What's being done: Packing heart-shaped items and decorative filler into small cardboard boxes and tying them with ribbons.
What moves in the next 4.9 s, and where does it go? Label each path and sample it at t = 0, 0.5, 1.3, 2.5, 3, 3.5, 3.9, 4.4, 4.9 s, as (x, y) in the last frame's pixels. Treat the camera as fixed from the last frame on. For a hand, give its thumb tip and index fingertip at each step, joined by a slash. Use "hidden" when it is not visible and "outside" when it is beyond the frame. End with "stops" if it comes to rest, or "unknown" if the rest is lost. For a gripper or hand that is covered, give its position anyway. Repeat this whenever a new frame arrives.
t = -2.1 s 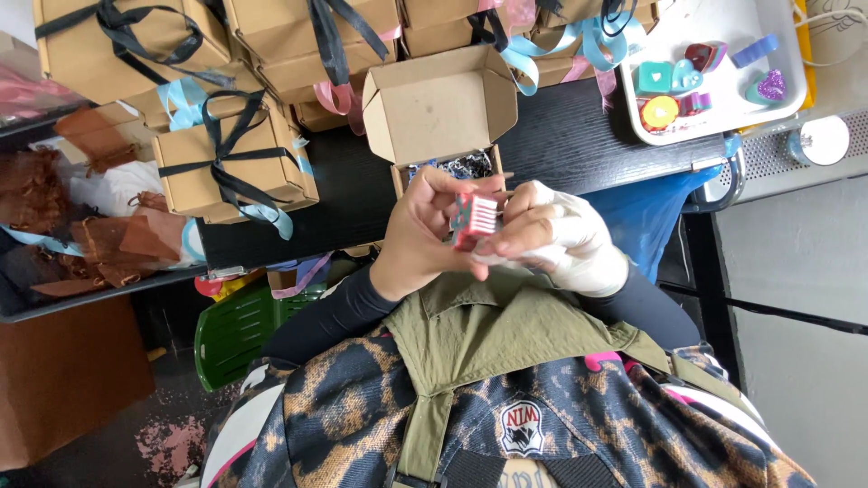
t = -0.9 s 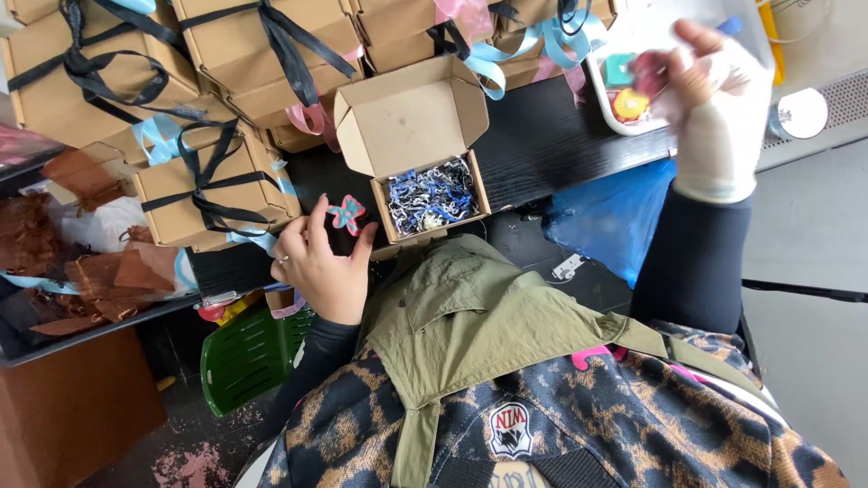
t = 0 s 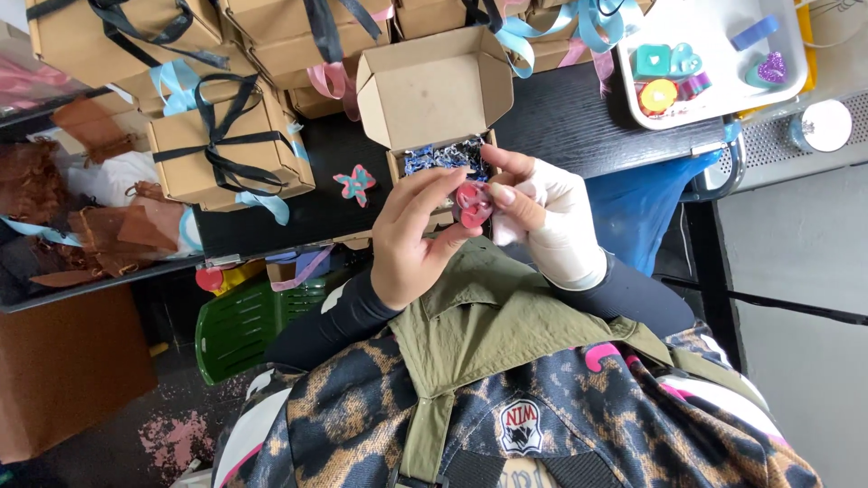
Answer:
red heart-shaped piece: (472, 205) (491, 220) (486, 222) (494, 249) (493, 276) (438, 242) (400, 238) (302, 226) (250, 211)
white wiping tissue: (509, 224) (515, 171) (517, 236) (512, 230) (513, 292) (681, 46) (629, 45) stops
left hand: (479, 225)/(457, 173) (465, 228)/(472, 162) (486, 247)/(484, 183) (496, 252)/(489, 217) (493, 277)/(500, 250) (460, 274)/(430, 218) (441, 268)/(402, 214) (338, 229)/(311, 212) (311, 238)/(280, 215)
right hand: (500, 190)/(487, 153) (547, 168)/(527, 109) (480, 250)/(514, 199) (518, 261)/(470, 197) (504, 280)/(456, 235) (647, 63)/(706, 8) (615, 108)/(623, 102) (546, 126)/(546, 132) (566, 103)/(559, 115)

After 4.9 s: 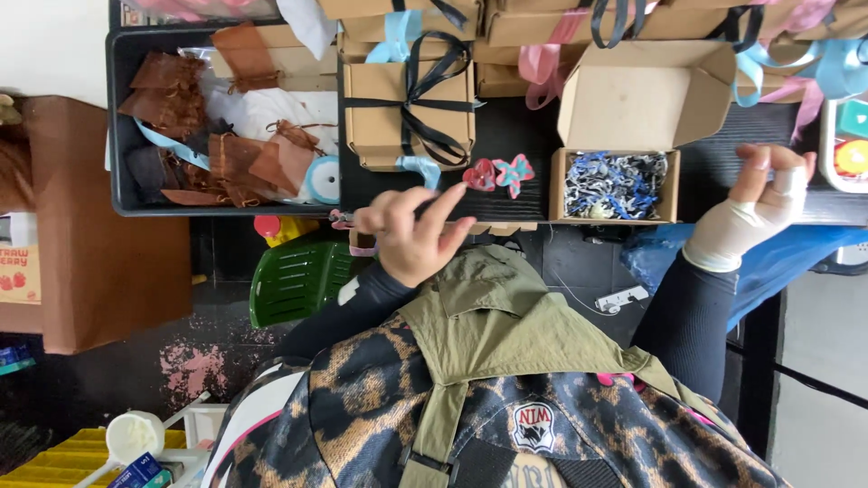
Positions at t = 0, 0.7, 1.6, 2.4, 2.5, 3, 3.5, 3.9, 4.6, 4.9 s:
pink and teal butterfly-shaped piece: (514, 174) (514, 174) (514, 174) (514, 174) (514, 174) (514, 174) (514, 174) (514, 174) (524, 158) (529, 152)
brown organza drawstring pouch: hidden hidden (316, 65) (553, 203) (553, 210) (568, 240) (541, 213) (502, 197) (442, 198) (455, 204)
brown organza drawstring pouch: hidden hidden (315, 217) (470, 296) (462, 280) (465, 275) hidden hidden hidden hidden
left hand: (470, 211)/(461, 182) (276, 106)/(276, 72) (303, 155)/(290, 92) (474, 245)/(484, 212) (455, 228)/(462, 198) (482, 227)/(483, 189) (543, 242)/(548, 172) (501, 219)/(500, 169) (470, 201)/(446, 165) (479, 208)/(460, 169)
right hand: (760, 149)/(741, 159) (760, 154)/(743, 160) (758, 176)/(738, 176) (567, 233)/(559, 214) (582, 240)/(580, 219) (580, 252)/(599, 252) (534, 243)/(541, 213) (515, 224)/(511, 193) (492, 162)/(475, 104) (528, 174)/(542, 115)

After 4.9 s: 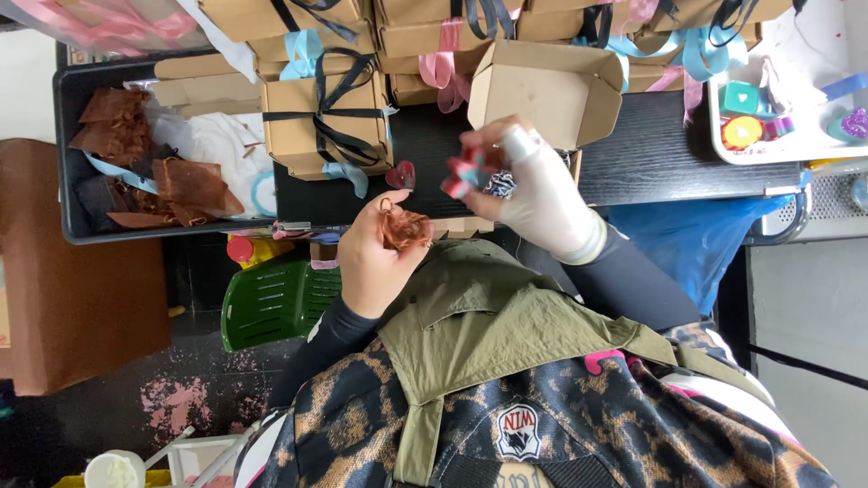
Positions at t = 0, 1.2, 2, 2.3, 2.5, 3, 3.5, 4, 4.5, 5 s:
pink and teal butterfly-shaped piece: (468, 172) (527, 232) (515, 232) (513, 235) (509, 231) (505, 222) (509, 222) (521, 247) (519, 263) (498, 252)
brown organza drawstring pouch: (404, 229) (473, 237) (476, 248) (479, 250) (485, 242) (491, 231) (499, 231) (517, 254) (515, 257) (500, 240)
left hand: (429, 230)/(404, 195) (490, 266)/(487, 226) (488, 277)/(503, 242) (500, 279)/(517, 235) (511, 262)/(503, 206) (527, 251)/(505, 198) (532, 259)/(521, 200) (531, 285)/(533, 216) (497, 241)/(546, 224) (491, 204)/(503, 204)
right hand: (468, 194)/(470, 139) (521, 279)/(522, 213) (516, 262)/(507, 206) (519, 270)/(513, 214) (514, 267)/(511, 208) (506, 258)/(505, 178) (511, 251)/(537, 227) (533, 239)/(551, 222) (558, 258)/(572, 242) (517, 251)/(542, 243)

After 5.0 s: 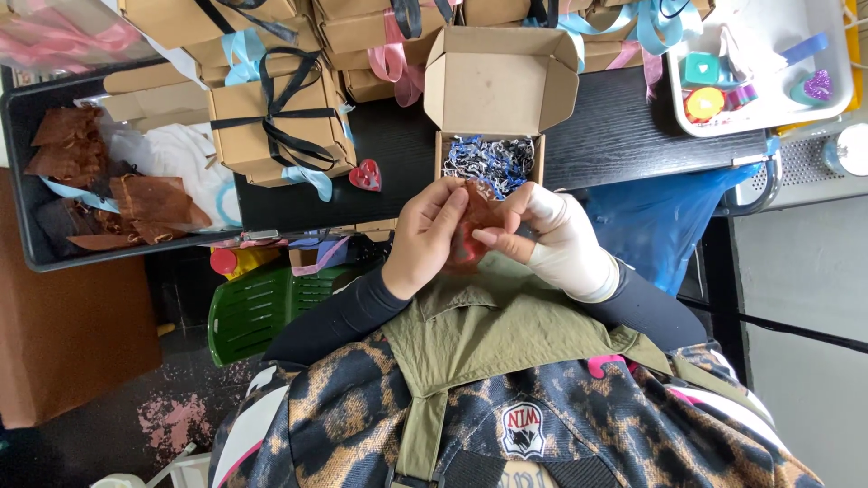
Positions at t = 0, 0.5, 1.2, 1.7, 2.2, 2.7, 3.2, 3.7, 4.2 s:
pink and teal butterfly-shaped piece: (469, 244) (452, 255) (477, 232) (488, 159) (458, 158) (459, 154) (459, 162) stops
red heart-shaped piece: (365, 175) (365, 175) (365, 175) (365, 175) (365, 175) (365, 175) (365, 175) (356, 174) (395, 189)
brown organza drawstring pouch: (473, 230) (457, 247) (483, 226) (497, 153) (467, 154) (466, 150) (466, 159) stops
left hand: (461, 195)/(475, 193) (434, 174)/(449, 192) (473, 223)/(477, 191) (467, 202)/(451, 178) (477, 207)/(471, 199) (468, 203)/(452, 172) (398, 188)/(352, 171) (393, 183)/(343, 175) (423, 204)/(377, 181)
right hand: (489, 241)/(514, 231) (504, 317)/(545, 295) (534, 225)/(558, 196) (505, 163)/(510, 146) (472, 159)/(482, 144) (472, 165)/(490, 131) (476, 195)/(500, 166) (485, 210)/(501, 182) (488, 186)/(520, 153)

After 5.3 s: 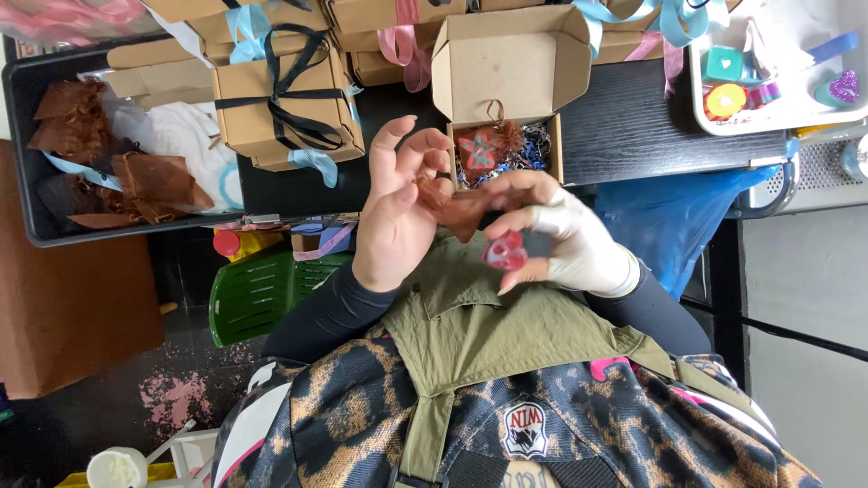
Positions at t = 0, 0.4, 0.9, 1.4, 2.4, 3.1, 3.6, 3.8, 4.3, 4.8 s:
red heart-shaped piece: (506, 252) (498, 231) (504, 260) (504, 257) (513, 262) (508, 260) (537, 252) (509, 242) (488, 232) (490, 219)
brown organza drawstring pouch: (454, 207) (460, 190) (474, 213) (477, 218) (477, 253) (475, 224) (474, 240) (470, 232) (469, 228) (478, 225)
left hand: (409, 188)/(409, 120) (454, 201)/(413, 131) (459, 211)/(444, 199) (479, 224)/(454, 198) (479, 246)/(474, 223) (496, 309)/(469, 144) (471, 232)/(478, 203) (468, 226)/(474, 196) (504, 255)/(482, 212) (506, 265)/(506, 188)
right hand: (503, 288)/(492, 231) (488, 267)/(490, 212) (503, 287)/(495, 243) (500, 285)/(488, 244) (509, 299)/(499, 244) (493, 284)/(505, 247) (507, 304)/(533, 235) (488, 287)/(511, 216) (484, 265)/(484, 216) (490, 266)/(500, 220)

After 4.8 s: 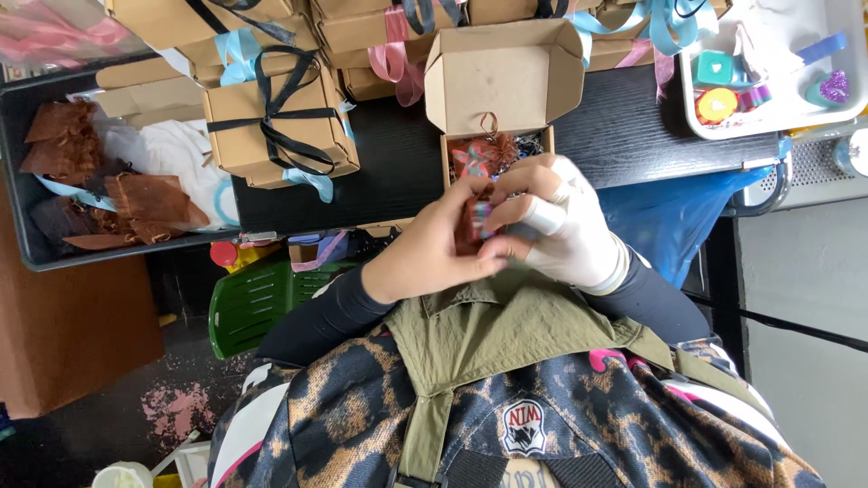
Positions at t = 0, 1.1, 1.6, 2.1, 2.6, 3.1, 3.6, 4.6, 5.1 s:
red heart-shaped piece: (480, 220) (484, 202) (481, 225) (494, 256) (483, 243) (487, 246) (492, 249) (494, 240) hidden
brown organza drawstring pouch: (469, 226) (483, 205) (480, 231) (492, 260) (485, 237) (487, 229) (489, 242) (493, 239) (499, 250)
left hand: (499, 265)/(496, 188) (463, 203)/(479, 194) (456, 197)/(487, 192) (471, 229)/(495, 224) (465, 213)/(489, 202) (511, 255)/(502, 202) (477, 264)/(497, 205) (474, 234)/(474, 231) (487, 258)/(483, 238)
right hand: (483, 267)/(490, 220) (481, 235)/(494, 191) (502, 220)/(512, 198) (501, 238)/(520, 221) (489, 258)/(506, 208) (499, 255)/(520, 219) (516, 242)/(516, 211) (511, 265)/(526, 237) (506, 280)/(522, 252)

